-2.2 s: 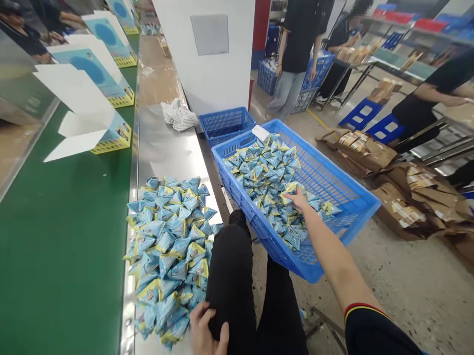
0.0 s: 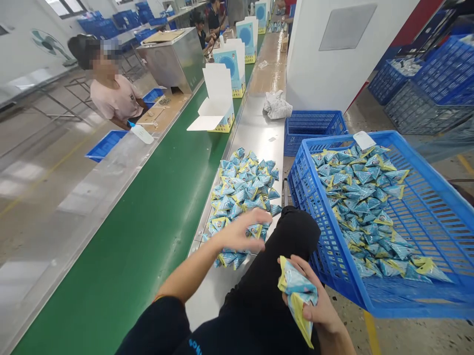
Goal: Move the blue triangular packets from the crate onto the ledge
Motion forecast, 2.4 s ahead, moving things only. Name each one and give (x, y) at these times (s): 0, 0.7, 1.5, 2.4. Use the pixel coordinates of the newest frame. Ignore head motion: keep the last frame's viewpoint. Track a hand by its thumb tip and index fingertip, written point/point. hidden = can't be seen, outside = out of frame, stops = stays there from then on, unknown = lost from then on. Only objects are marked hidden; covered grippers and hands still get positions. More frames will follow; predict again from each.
handful of blue triangular packets: (298, 294) (281, 315) (287, 299) (236, 188)
left hand: (266, 240)/(274, 219) (238, 221)/(241, 207) (259, 169)/(258, 157) (240, 193)/(238, 184)
right hand: (307, 314)/(287, 256) (280, 327)/(267, 252) (285, 306)/(274, 259) (289, 254)/(289, 237)

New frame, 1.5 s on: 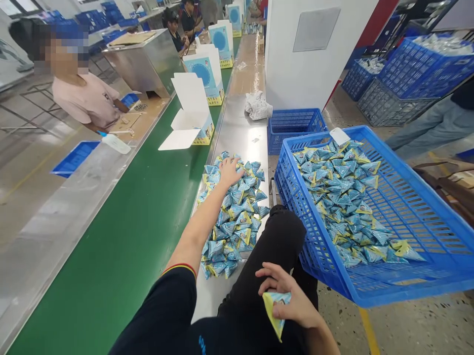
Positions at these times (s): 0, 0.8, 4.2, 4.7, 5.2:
handful of blue triangular packets: (276, 309) (219, 196) hidden hidden hidden
handful of blue triangular packets: hidden hidden (382, 223) (303, 326) (288, 321)
blue triangular packet: hidden hidden hidden (263, 277) (210, 286)
left hand: (243, 173)/(241, 161) (223, 201)/(221, 191) (272, 268)/(275, 273) (269, 280)/(271, 268) unknown
right hand: (274, 317)/(262, 266) (275, 260)/(274, 242) (364, 226)/(379, 213) outside/(308, 304) (294, 350)/(292, 297)

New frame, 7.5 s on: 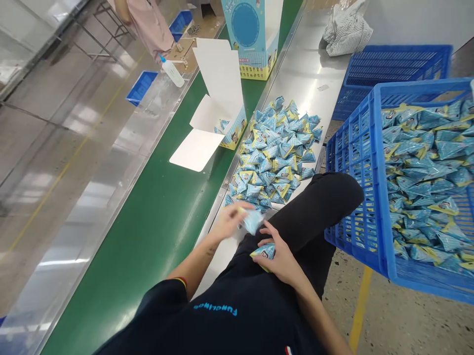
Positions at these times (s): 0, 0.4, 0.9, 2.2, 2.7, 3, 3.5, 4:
handful of blue triangular packets: (264, 254) (271, 252) (281, 234) hidden hidden hidden hidden hidden
blue triangular packet: hidden hidden hidden (224, 219) (233, 222) (206, 197) (195, 158) (195, 158)
left hand: (247, 214)/(253, 214) (236, 183)/(235, 182) (266, 217)/(267, 199) (231, 218)/(229, 217) (236, 227)/(234, 220) (207, 195)/(204, 189) (187, 154)/(173, 148) (230, 203)/(229, 196)
right hand: (256, 256)/(258, 223) (263, 249)/(268, 222) (280, 235)/(283, 221) (282, 230)/(279, 226) stops

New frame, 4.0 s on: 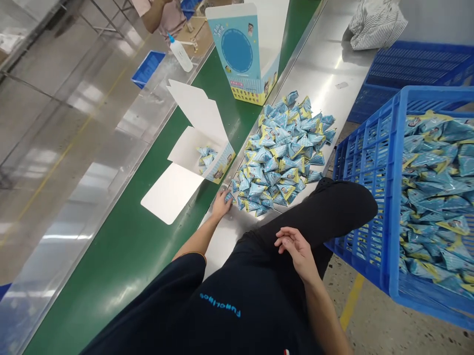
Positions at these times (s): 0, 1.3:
blue triangular packet: (229, 196) (262, 177)
left hand: (232, 199)/(231, 193) (247, 177)/(247, 180)

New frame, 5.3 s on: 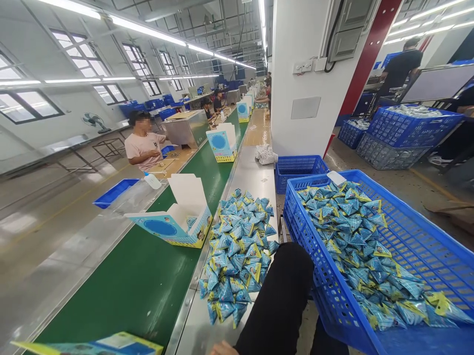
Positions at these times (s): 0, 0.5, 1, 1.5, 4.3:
blue triangular packet: hidden hidden (314, 351) (242, 256) hidden

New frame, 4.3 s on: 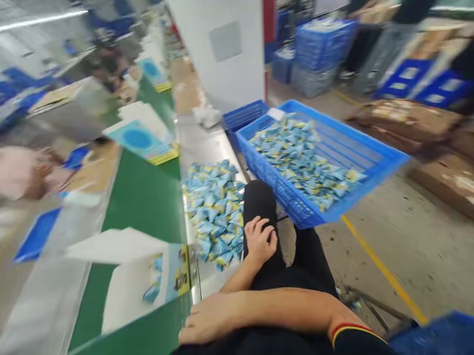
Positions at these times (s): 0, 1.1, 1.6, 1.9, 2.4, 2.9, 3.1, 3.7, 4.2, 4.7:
blue triangular packet: hidden hidden hidden hidden (206, 231) (177, 248) (176, 253) (199, 245) (159, 238) (188, 219)
left hand: (271, 232)/(273, 229) (273, 237)/(274, 235) (270, 238)/(272, 236) (267, 238)/(269, 237) (215, 233)/(202, 225) (180, 237)/(177, 245) (185, 241)/(182, 250) (204, 248)/(205, 251) (175, 241)/(179, 247) (190, 231)/(193, 233)
right hand: (190, 339)/(194, 343) outside outside unknown

